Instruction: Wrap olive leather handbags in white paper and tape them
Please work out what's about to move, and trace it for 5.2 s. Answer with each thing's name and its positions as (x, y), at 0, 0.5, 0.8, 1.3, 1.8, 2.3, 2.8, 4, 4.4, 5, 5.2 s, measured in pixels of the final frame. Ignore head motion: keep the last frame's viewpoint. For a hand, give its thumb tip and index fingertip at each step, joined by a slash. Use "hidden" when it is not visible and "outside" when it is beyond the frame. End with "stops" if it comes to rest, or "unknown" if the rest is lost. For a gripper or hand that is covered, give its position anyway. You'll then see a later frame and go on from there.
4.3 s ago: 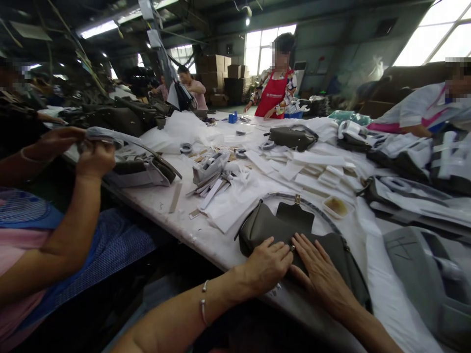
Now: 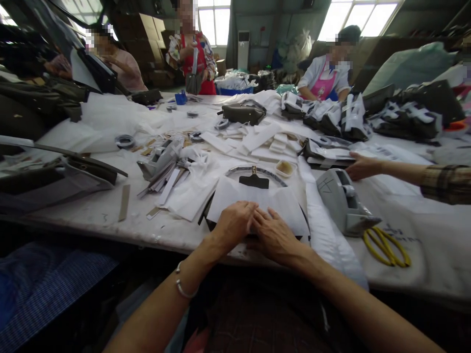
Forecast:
white wrapping paper sheet: (255, 203) (254, 204) (252, 205) (253, 203) (254, 204) (255, 206) (256, 207) (254, 208) (253, 207) (254, 216) (254, 217)
left hand: (249, 215)/(257, 211) (248, 218)/(252, 215) (247, 217)/(249, 217) (245, 215)/(246, 216) (249, 217)/(252, 211) (250, 217)/(251, 218) (251, 220)/(257, 217) (249, 201)/(251, 200) (250, 198)/(250, 197) (251, 193)/(245, 193) (251, 190)/(244, 194)
right hand: (249, 244)/(245, 215) (253, 223)/(253, 224) (257, 212)/(256, 216) (254, 212)/(251, 213) (256, 210)/(252, 214) (254, 213)/(251, 215) (259, 211)/(256, 214) (263, 201)/(257, 201) unknown

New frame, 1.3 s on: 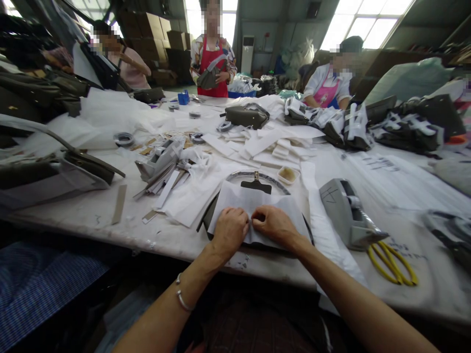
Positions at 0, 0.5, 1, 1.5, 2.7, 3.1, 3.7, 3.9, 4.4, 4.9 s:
white wrapping paper sheet: (255, 211) (257, 212) (257, 214) (258, 215) (256, 215) (255, 214) (255, 224) stops
left hand: (247, 223)/(248, 224) (251, 225)/(254, 219) (252, 225)/(253, 226) (253, 228)/(259, 225) (251, 207)/(253, 207) (252, 205)/(252, 204) (253, 199)/(247, 199) (253, 197)/(245, 200) (250, 196)/(246, 199) (243, 197)/(243, 201)
right hand: (256, 220)/(253, 222) (258, 219)/(254, 222) (256, 221)/(252, 223) (261, 220)/(258, 222) (266, 209)/(260, 209) unknown

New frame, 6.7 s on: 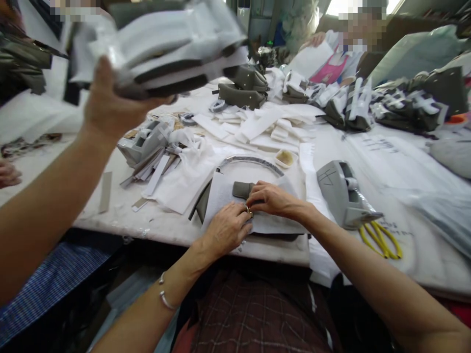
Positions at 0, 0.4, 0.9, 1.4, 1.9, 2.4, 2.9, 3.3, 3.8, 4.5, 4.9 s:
left hand: (251, 224)/(254, 217) (249, 226)/(253, 220) (247, 206)/(244, 203) (242, 196)/(233, 181) (243, 193)/(232, 182) (243, 196)/(245, 176) (249, 226)/(261, 212) (244, 225)/(261, 216) (246, 225)/(261, 215) (252, 222)/(257, 218) unknown
right hand: (249, 209)/(247, 209) (247, 208)/(250, 212) (262, 199)/(268, 186) (261, 197)/(271, 192) (253, 203)/(258, 177) (248, 218)/(250, 190) (260, 212)/(259, 189) (282, 168)/(280, 159) (283, 168)/(282, 167) (252, 144)/(255, 148) (209, 137)/(211, 133)

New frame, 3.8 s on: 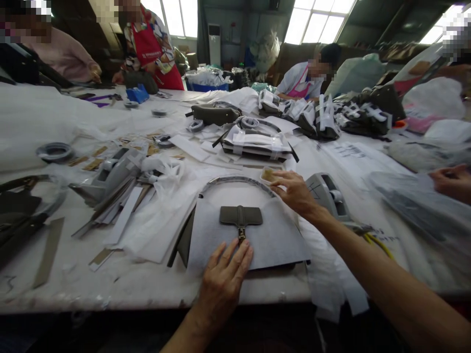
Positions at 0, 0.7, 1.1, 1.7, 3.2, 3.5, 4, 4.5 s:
flat white foam pad: (190, 148) (190, 148) (190, 148) (191, 139) (247, 241) (247, 242) (248, 241) (245, 243)
left hand: (239, 267)/(254, 251) (246, 260)/(251, 253) unknown
right hand: (270, 188)/(269, 186) (236, 166)/(239, 170) (189, 161)/(191, 157) (206, 148)/(205, 145) (262, 257)/(244, 246) (249, 271)/(243, 234) (256, 261)/(247, 241) (261, 260)/(250, 244)

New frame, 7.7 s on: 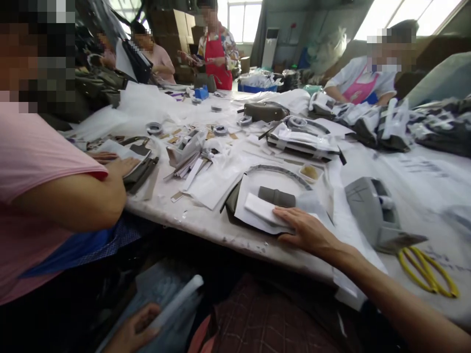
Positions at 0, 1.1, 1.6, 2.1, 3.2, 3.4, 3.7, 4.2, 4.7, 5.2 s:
white wrapping paper sheet: (276, 208) (279, 207) (280, 205) (278, 204) (279, 205) (278, 205) (278, 206) (280, 203) (278, 197) (274, 191)
flat white foam pad: (271, 212) (270, 210) (270, 206) (269, 207) (277, 212) (278, 213) (277, 213) (279, 209) (275, 199) (274, 196)
white foam roll: (171, 309) (245, 263) (280, 249) (267, 229) hidden hidden hidden (278, 224) (273, 215) (277, 211)
left hand: (168, 317)/(169, 314) (256, 271)/(259, 265) (285, 257)/(290, 252) (283, 235)/(287, 229) (270, 217)/(280, 208) (267, 220)/(283, 212) (270, 227)/(283, 216) (276, 221)/(285, 210) (277, 213)/(288, 202) (264, 208)/(282, 200)
right hand: (281, 235)/(271, 213) (282, 228)/(277, 218) (282, 219)/(273, 212) (282, 219)/(273, 211) (293, 228)/(283, 211) (294, 227)/(282, 213) (294, 227)/(283, 214) (285, 233)/(286, 209) (292, 216)/(285, 208) (356, 219)/(351, 220)

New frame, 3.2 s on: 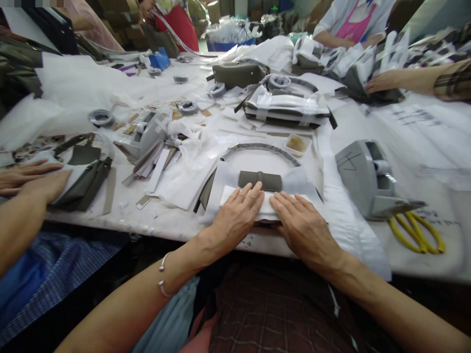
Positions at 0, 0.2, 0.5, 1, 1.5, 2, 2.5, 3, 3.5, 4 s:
olive leather handbag: (261, 196) (259, 196) (259, 198) (259, 200) (257, 194) (255, 194) (259, 186) (253, 175) (254, 166) (255, 180)
white wrapping paper sheet: (261, 193) (261, 193) (260, 195) (262, 192) (258, 186) (252, 181) (249, 173) (240, 163) (247, 145) (242, 167)
flat white foam pad: (261, 202) (261, 203) (260, 203) (262, 199) (255, 189) (252, 187) (250, 176) (236, 167) (240, 148) (243, 171)
white foam roll: hidden hidden hidden (262, 217) (255, 208) (258, 206) (262, 197) (255, 182) (251, 173) (258, 191)
long white paper strip: hidden hidden hidden hidden hidden (350, 220) (339, 216) (305, 220) (280, 224) (281, 220)
left hand: (253, 210)/(263, 196) (249, 214)/(267, 201) (254, 221)/(267, 206) (259, 215)/(268, 199) (259, 205)/(270, 191) (242, 204)/(262, 192) (236, 197)/(249, 179) (234, 187)/(232, 167) (232, 184)/(224, 164) (232, 193)/(240, 174)
right hand: (280, 218)/(267, 200) (280, 216)/(266, 202) (281, 216)/(267, 202) (272, 223)/(270, 198) (277, 206)/(269, 197) (351, 201)/(345, 202) (344, 208)/(336, 201) (305, 241)/(303, 243) (260, 206)/(263, 183) (289, 170)/(283, 155)

